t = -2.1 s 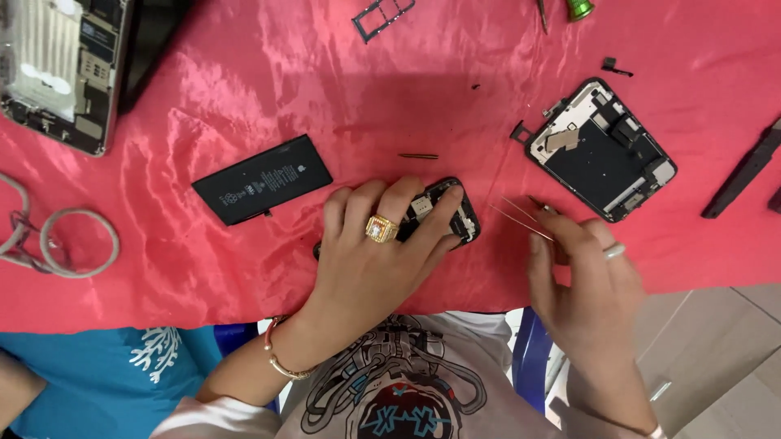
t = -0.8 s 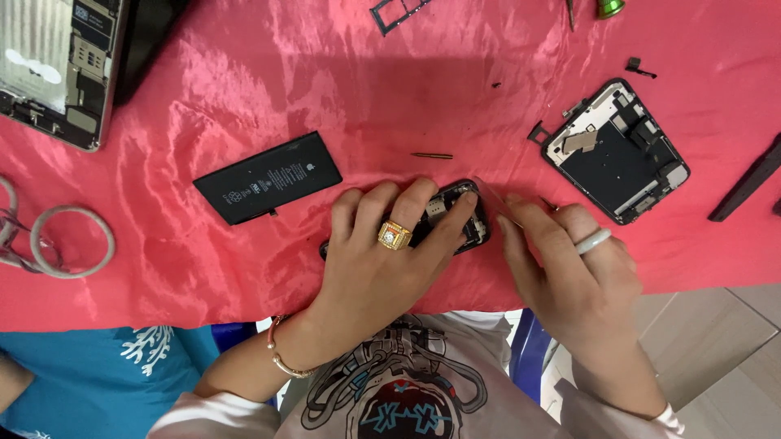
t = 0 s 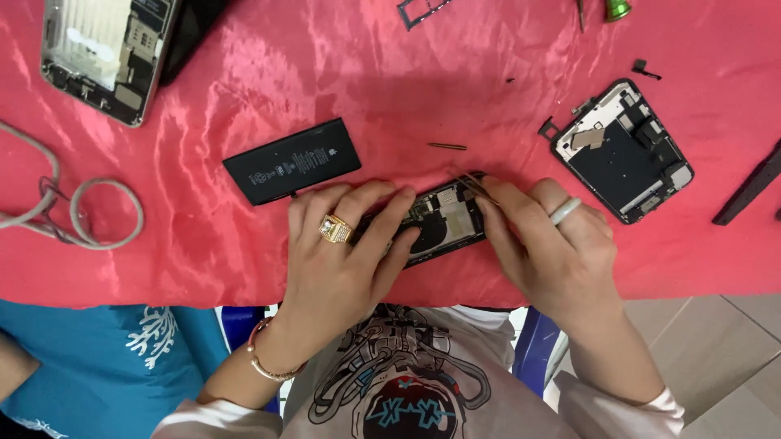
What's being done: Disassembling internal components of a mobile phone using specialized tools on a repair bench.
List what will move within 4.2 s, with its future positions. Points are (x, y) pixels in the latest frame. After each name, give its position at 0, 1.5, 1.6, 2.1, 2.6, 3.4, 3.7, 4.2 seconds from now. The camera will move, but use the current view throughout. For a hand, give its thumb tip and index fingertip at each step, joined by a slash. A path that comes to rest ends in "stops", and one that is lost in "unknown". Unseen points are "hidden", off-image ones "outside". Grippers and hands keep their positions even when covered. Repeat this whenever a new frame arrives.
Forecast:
open phone chassis: (419, 226) (429, 231) (432, 233) (447, 227) (461, 229) (452, 227) (446, 233) (422, 240)
metal tweezers: (486, 194) (517, 231) (522, 238) (536, 258) (539, 250) (536, 271) (522, 270) (485, 248)
left hand: (415, 229)/(409, 192) (423, 234)/(417, 199) (430, 234)/(428, 212) (481, 247)/(498, 239) (469, 226)/(466, 226) (469, 232)/(484, 232) (464, 230)/(471, 241) (434, 258)/(426, 236)
right hand: (485, 197)/(492, 182) (511, 235)/(519, 221) (517, 243)/(525, 232) (534, 263)/(547, 247) (531, 255)/(537, 243) (531, 274)/(538, 265) (512, 265)/(518, 256) (494, 255)/(499, 244)

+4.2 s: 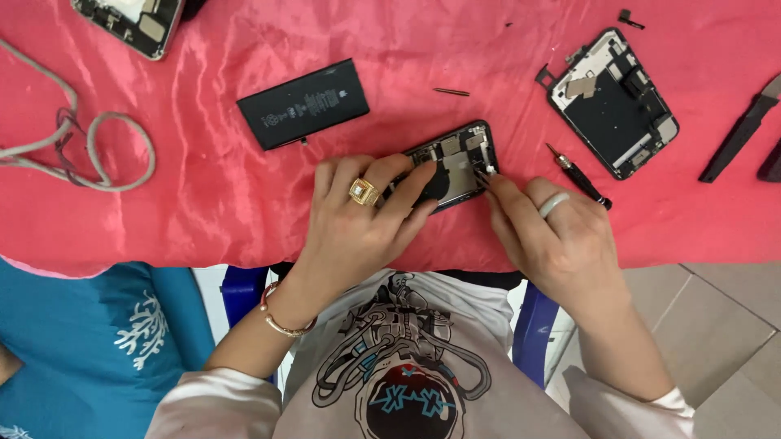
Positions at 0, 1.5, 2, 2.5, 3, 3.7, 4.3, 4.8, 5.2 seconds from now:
open phone chassis: (426, 173) (421, 174) (424, 173) (427, 169) (447, 159) (477, 168) (453, 173) (436, 176) (429, 175)
metal tweezers: (486, 183) (499, 152) (509, 153) (528, 165) (532, 179) (548, 164) (523, 184) (524, 194) (524, 194)
black precision screwdriver: (578, 177) (578, 177) (578, 177) (578, 177) (578, 177) (578, 177) (578, 177) (574, 176) (552, 180)
left hand: (437, 193)/(430, 167) (422, 194)/(419, 163) (423, 193)/(420, 163) (458, 180)/(442, 151) (496, 182)/(489, 168) (499, 142)/(497, 133) (460, 178)/(446, 136) (455, 215)/(447, 133) (442, 222)/(457, 130)
right hand: (494, 190)/(499, 177) (508, 159)/(512, 145) (518, 157)/(521, 139) (530, 166)/(536, 159) (537, 180)/(544, 173) (563, 163)/(568, 157) (540, 191)/(550, 186) (583, 185)/(593, 171) (550, 184)/(548, 162)

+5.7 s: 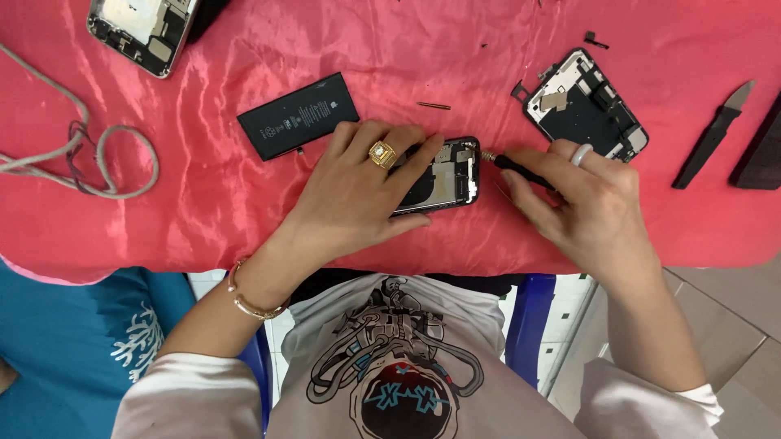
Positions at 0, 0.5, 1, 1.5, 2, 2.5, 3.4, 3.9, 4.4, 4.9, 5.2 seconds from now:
black precision screwdriver: (522, 172) (494, 160) (486, 151) (477, 147) (490, 153) (503, 156) hidden hidden hidden hidden hidden
right hand: (507, 171)/(513, 156) (494, 161)/(539, 196) (487, 155)/(529, 177) (501, 151)/(526, 182) (499, 154)/(521, 175) (503, 160)/(503, 159) (551, 155)/(523, 166) (520, 148)/(505, 164) (528, 154)/(526, 176) (507, 155)/(508, 155) (530, 150)/(512, 154)

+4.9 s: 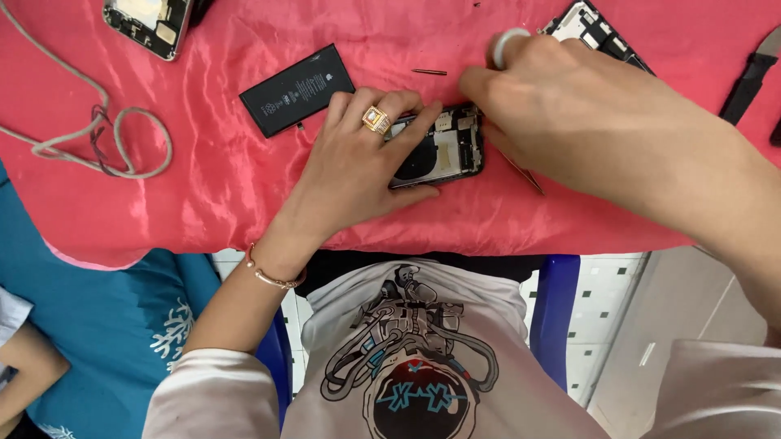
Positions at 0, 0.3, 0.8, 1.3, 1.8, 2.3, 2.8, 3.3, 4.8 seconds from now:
open phone chassis: (416, 151) (417, 149) (417, 148) (415, 149) (414, 148) (416, 146) (416, 145) (426, 136) (424, 132)
metal tweezers: (525, 174) (525, 174) (525, 174) (525, 174) (525, 174) (525, 174) (525, 174) (513, 163) (510, 141)
black precision screwdriver: hidden hidden hidden hidden (496, 110) (523, 114) (581, 110) (565, 128) (565, 128)
left hand: (436, 191)/(437, 103) (436, 191)/(434, 103) (434, 192)/(434, 104) (434, 192)/(431, 104) (433, 190)/(430, 106) (434, 189)/(433, 103) (435, 190)/(435, 101) (451, 178)/(441, 95) (443, 171)/(437, 90)
right hand: (499, 105)/(502, 107) (525, 99)/(506, 106) (495, 103)/(522, 114) (528, 99)/(514, 118) (489, 102)/(523, 110) (508, 122)/(503, 107) (570, 105)/(573, 85) (526, 158)/(548, 143) (509, 122)/(513, 121)

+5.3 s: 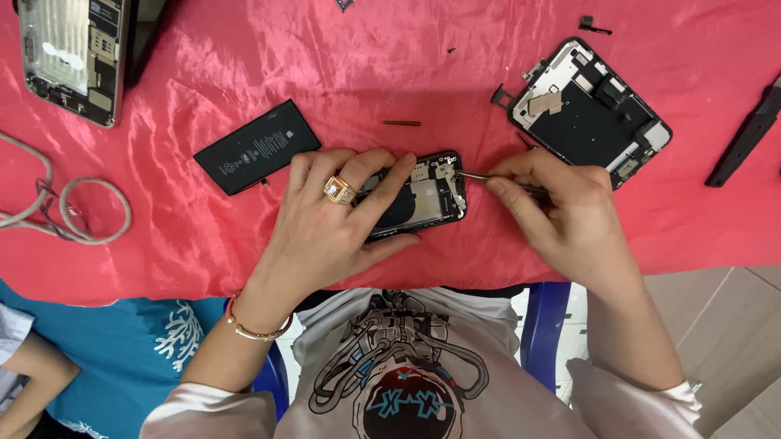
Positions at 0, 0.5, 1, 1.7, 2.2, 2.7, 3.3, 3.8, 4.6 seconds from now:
open phone chassis: (399, 198) (398, 197) (399, 197) (401, 198) (418, 204) (440, 207) (425, 201) (417, 188) (408, 188)
metal tweezers: (498, 180) (503, 198) (491, 226) (481, 220) (570, 241) (574, 232) (565, 223) (599, 214) (597, 222)
thin silver metal bracket: (453, 188) (454, 189) (454, 189) (444, 194) (511, 215) stops
left hand: (422, 234)/(409, 158) (422, 236)/(409, 158) (424, 237)/(411, 158) (425, 236)/(412, 157) (440, 192)/(433, 164) (473, 161)/(461, 152) (464, 150)/(458, 146) (434, 129)/(437, 143) (410, 119)/(419, 137)
right hand: (494, 183)/(497, 182) (499, 208)/(501, 195) (454, 252)/(488, 214) (473, 212)/(481, 215) (548, 232)/(552, 240) (553, 229)/(559, 221) (564, 226)/(568, 219) (601, 224)/(609, 210) (593, 226)/(603, 216)

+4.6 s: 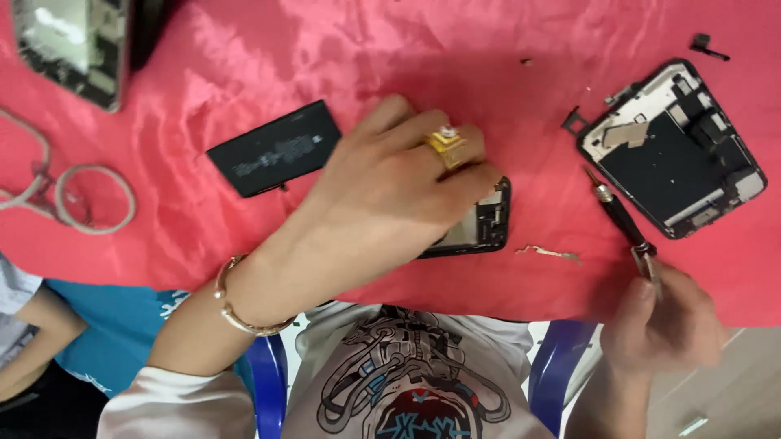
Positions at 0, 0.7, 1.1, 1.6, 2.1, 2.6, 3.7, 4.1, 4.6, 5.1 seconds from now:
open phone chassis: (451, 232) (382, 234) (408, 229) (420, 225) (420, 224) (421, 222) (421, 229) (423, 229) (424, 229) (414, 237)
metal tweezers: (653, 274) (631, 271) (616, 271) (603, 267) (593, 264) (579, 264) (579, 264) (579, 264) (579, 264) hidden
black precision screwdriver: (619, 213) (619, 213) (619, 213) (619, 213) (619, 213) (619, 213) (621, 278) (583, 301) (557, 292) (583, 296)
left hand: (466, 151)/(474, 174) (309, 236)/(305, 221) (361, 246)/(357, 229) (385, 248)/(383, 219) (394, 268)/(370, 203) (388, 264)/(365, 200) (390, 273)/(363, 209) (389, 270)/(361, 209) (388, 275)/(362, 207) (379, 274)/(338, 204)
right hand: (647, 278)/(660, 267) (626, 281)/(646, 268) (614, 271)/(625, 260) (597, 264)/(612, 252) (597, 262)/(608, 254) (630, 274)/(651, 263) (609, 298)/(623, 262) (566, 301)/(570, 285) (543, 295)/(552, 275) (566, 299)/(583, 282)

